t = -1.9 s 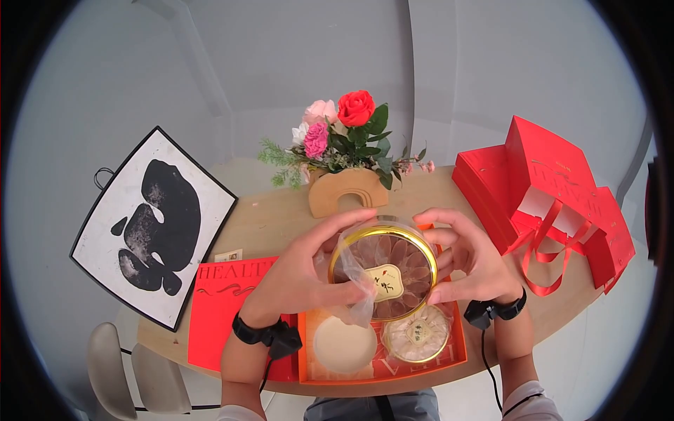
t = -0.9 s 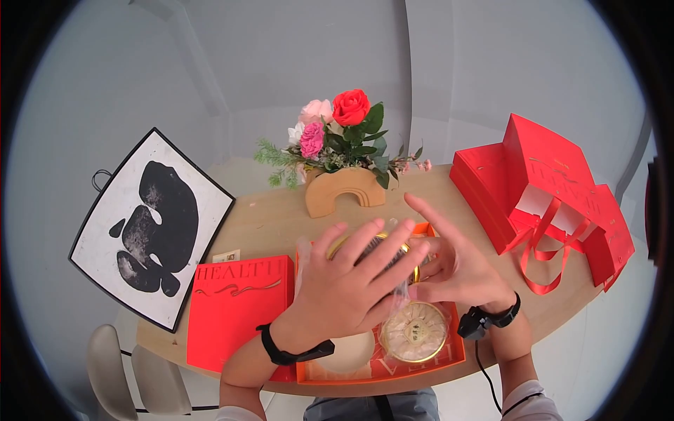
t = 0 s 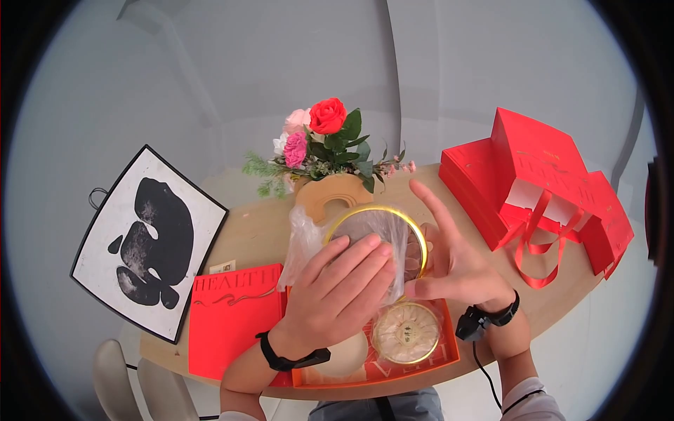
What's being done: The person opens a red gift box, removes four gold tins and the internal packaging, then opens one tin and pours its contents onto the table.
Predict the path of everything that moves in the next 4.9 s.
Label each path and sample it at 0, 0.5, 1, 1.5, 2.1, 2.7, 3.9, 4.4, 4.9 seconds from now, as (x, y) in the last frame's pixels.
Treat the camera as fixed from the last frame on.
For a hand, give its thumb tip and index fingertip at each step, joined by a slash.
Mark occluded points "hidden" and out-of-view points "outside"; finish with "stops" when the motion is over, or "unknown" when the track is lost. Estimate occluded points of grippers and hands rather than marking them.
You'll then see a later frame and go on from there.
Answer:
gold tin with dark brown slices: (375, 250) (371, 247) (374, 234) (370, 239) (374, 243) (357, 237) (393, 233) (397, 213) (384, 238)
clear plastic bag: (342, 242) (343, 246) (335, 228) (354, 233) (366, 236) (356, 232) (378, 228) (397, 202) (384, 221)
left hand: (382, 284)/(385, 266) (383, 318)/(383, 292) (314, 253)/(294, 212) (357, 265)/(348, 223) (366, 274)/(359, 234) (333, 255)/(344, 234) (379, 294)/(359, 240) (373, 274)/(367, 236) (360, 263)/(355, 225)
right hand: (412, 285)/(418, 186) (408, 297)/(393, 206) (408, 278)/(416, 189) (397, 286)/(434, 182) (378, 313)/(421, 194) (422, 257)/(427, 247) (422, 249)/(405, 221) (409, 246)/(418, 192) (397, 278)/(397, 212)

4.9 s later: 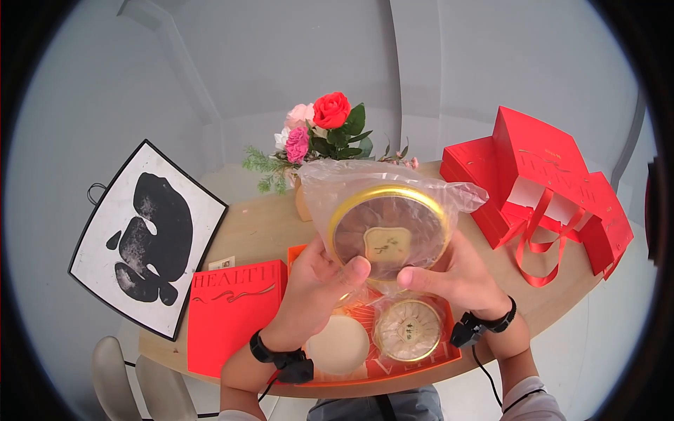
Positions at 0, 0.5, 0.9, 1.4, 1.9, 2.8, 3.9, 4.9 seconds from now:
gold tin with dark brown slices: (389, 234) (358, 212) (384, 233) (387, 254) (332, 333) (314, 338) (338, 342) (341, 347)
clear plastic bag: (389, 216) (352, 198) (384, 217) (389, 240) (330, 318) (315, 333) (337, 337) (340, 343)
left hand: (365, 258)/(359, 221) (341, 241)/(342, 210) (355, 252)/(362, 222) (355, 269)/(358, 239) (309, 344)/(308, 313) (296, 345)/(289, 329) (322, 343)/(312, 332) (353, 376)/(325, 317)
right hand: (403, 275)/(402, 208) (419, 265)/(418, 212) (422, 258)/(404, 209) (407, 277)/(395, 217) (397, 319)/(384, 251) (407, 290)/(390, 264) (410, 321)/(390, 294) (413, 335)/(388, 305)

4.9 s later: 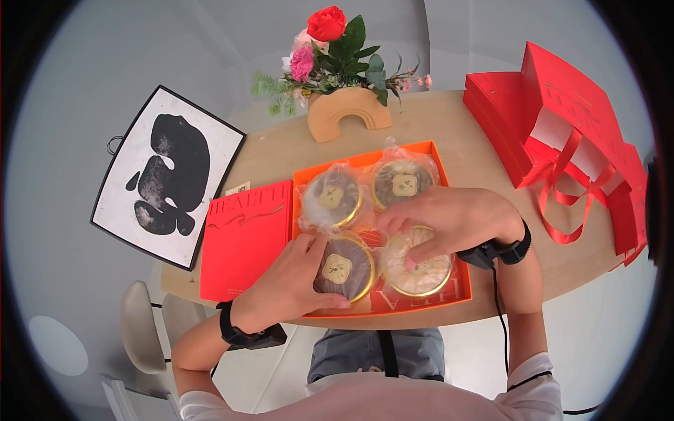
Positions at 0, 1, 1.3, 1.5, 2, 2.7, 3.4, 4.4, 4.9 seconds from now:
gold tin with pale slices: (416, 262) (416, 262) (416, 262) (416, 262) (416, 262) (417, 261) (414, 262) (393, 163) (399, 174)
clear plastic bag: (416, 265) (416, 265) (416, 265) (416, 265) (416, 265) (417, 264) (414, 265) (390, 162) (399, 167)
left hand: (345, 302)/(324, 235) (324, 299)/(315, 241) (360, 247)/(362, 239) (356, 199)/(364, 215) (353, 178)/(362, 206) (350, 179)/(355, 198) (371, 160)/(379, 175) (356, 122)/(406, 151) (377, 153)/(399, 157)
right hand: (411, 262)/(388, 225) (440, 280)/(382, 246) (447, 293)/(374, 243) (446, 294)/(375, 244) (444, 296)/(374, 242) (451, 285)/(383, 233) (441, 294)/(375, 244) (403, 211)/(380, 104) (415, 208)/(396, 110)

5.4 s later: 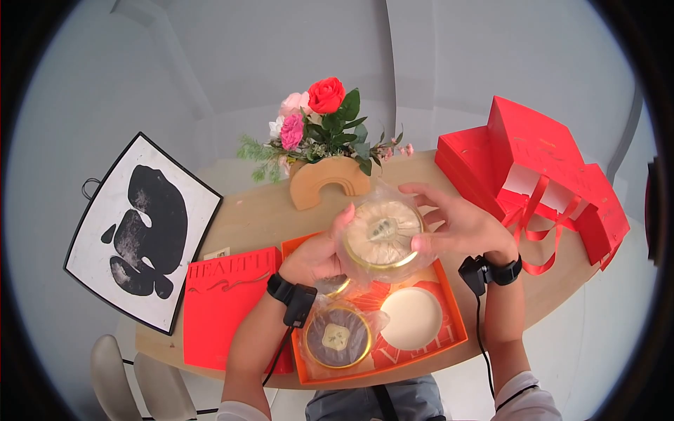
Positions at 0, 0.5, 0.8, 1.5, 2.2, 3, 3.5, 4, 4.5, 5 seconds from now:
gold tin with pale slices: (381, 236) (375, 233) (369, 233) (369, 232) (383, 235) (332, 199) (329, 197) (326, 197) (346, 204) (373, 223)
clear plastic bag: (384, 234) (385, 232) (379, 231) (373, 229) (380, 219) (340, 199) (327, 195) (331, 196) (339, 197) (330, 194)
left hand: (351, 204)/(382, 216) (354, 213)/(377, 216) (349, 210)/(374, 213) (350, 213)/(373, 213) (371, 223)/(388, 211) (293, 176)/(329, 163) (276, 179)/(319, 162) (269, 184)/(317, 163) (279, 189)/(324, 171) (303, 198)/(343, 184)
right hand: (411, 249)/(407, 193) (432, 211)/(418, 191) (432, 201)/(421, 183) (417, 231)/(405, 201) (432, 180)/(431, 175) (404, 222)/(400, 217) (400, 242)/(392, 232) (403, 252)/(391, 221) (419, 240)/(401, 211) (401, 238)/(422, 173)

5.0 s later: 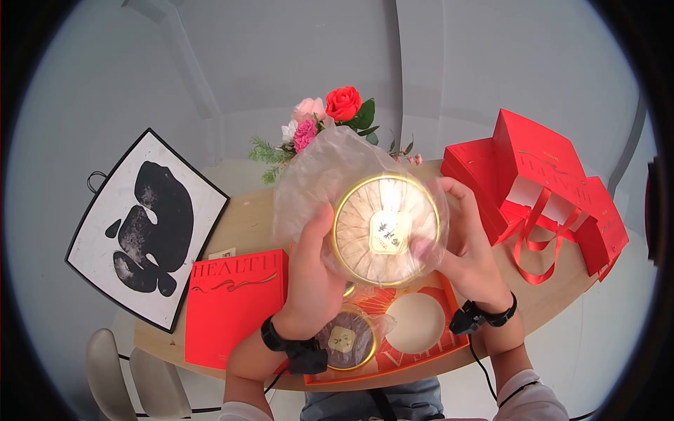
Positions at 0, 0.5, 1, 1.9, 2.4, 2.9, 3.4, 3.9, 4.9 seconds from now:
gold tin with pale slices: (386, 229) (392, 224) (394, 212) (388, 226) (380, 233) (380, 240) stops
clear plastic bag: (345, 200) (321, 203) (344, 219) (347, 236) (341, 254) (340, 264) (343, 271) stops
left hand: (322, 203)/(359, 191) (315, 206)/(321, 180) (344, 219)/(356, 195) (354, 240)/(353, 201) (357, 234)/(362, 217) (365, 246)/(366, 232) (366, 243)/(366, 231) (367, 244)/(367, 230) (363, 249)/(367, 228)
right hand: (414, 244)/(434, 184) (424, 232)/(448, 174) (419, 215)/(435, 174) (408, 229)/(405, 207) (401, 237)/(396, 215) (401, 241)/(387, 220) (399, 241)/(384, 223) (400, 242)/(382, 219) (407, 265)/(382, 215)

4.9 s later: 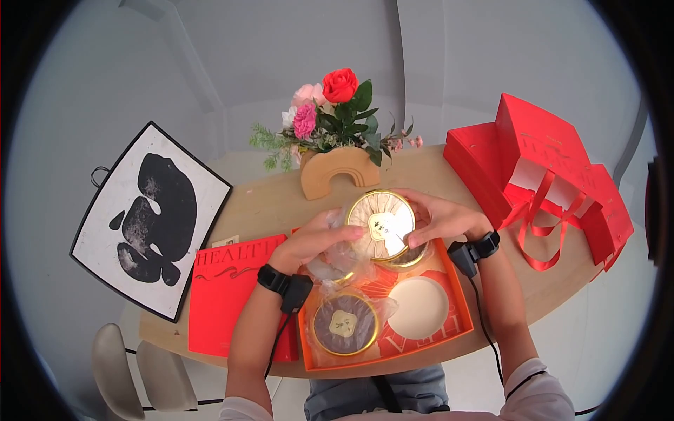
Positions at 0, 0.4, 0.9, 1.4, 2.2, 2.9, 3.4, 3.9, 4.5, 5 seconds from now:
gold tin with pale slices: (380, 225) (380, 225) (380, 221) (393, 207) (381, 212) (380, 207) (379, 212) (378, 217) (373, 209) (373, 205)
clear plastic bag: (341, 254) (341, 252) (340, 251) (338, 233) (329, 252) (329, 251) (328, 259) (330, 259) (326, 256) (326, 255)
left hand: (363, 230)/(368, 210) (360, 229)/(368, 209) (350, 213)/(357, 221) (342, 211)/(358, 214) (359, 228)/(363, 212) (357, 219)/(361, 210) (359, 235)/(364, 203) (352, 232)/(365, 209) (355, 237)/(357, 202) (353, 242)/(356, 193)
right hand: (408, 246)/(383, 197) (407, 246)/(382, 199) (405, 235)/(380, 201) (416, 218)/(394, 190) (406, 232)/(386, 192) (405, 215)/(390, 176) (413, 214)/(391, 209) (415, 214)/(396, 221) (411, 209)/(392, 222) (411, 195)/(387, 197)

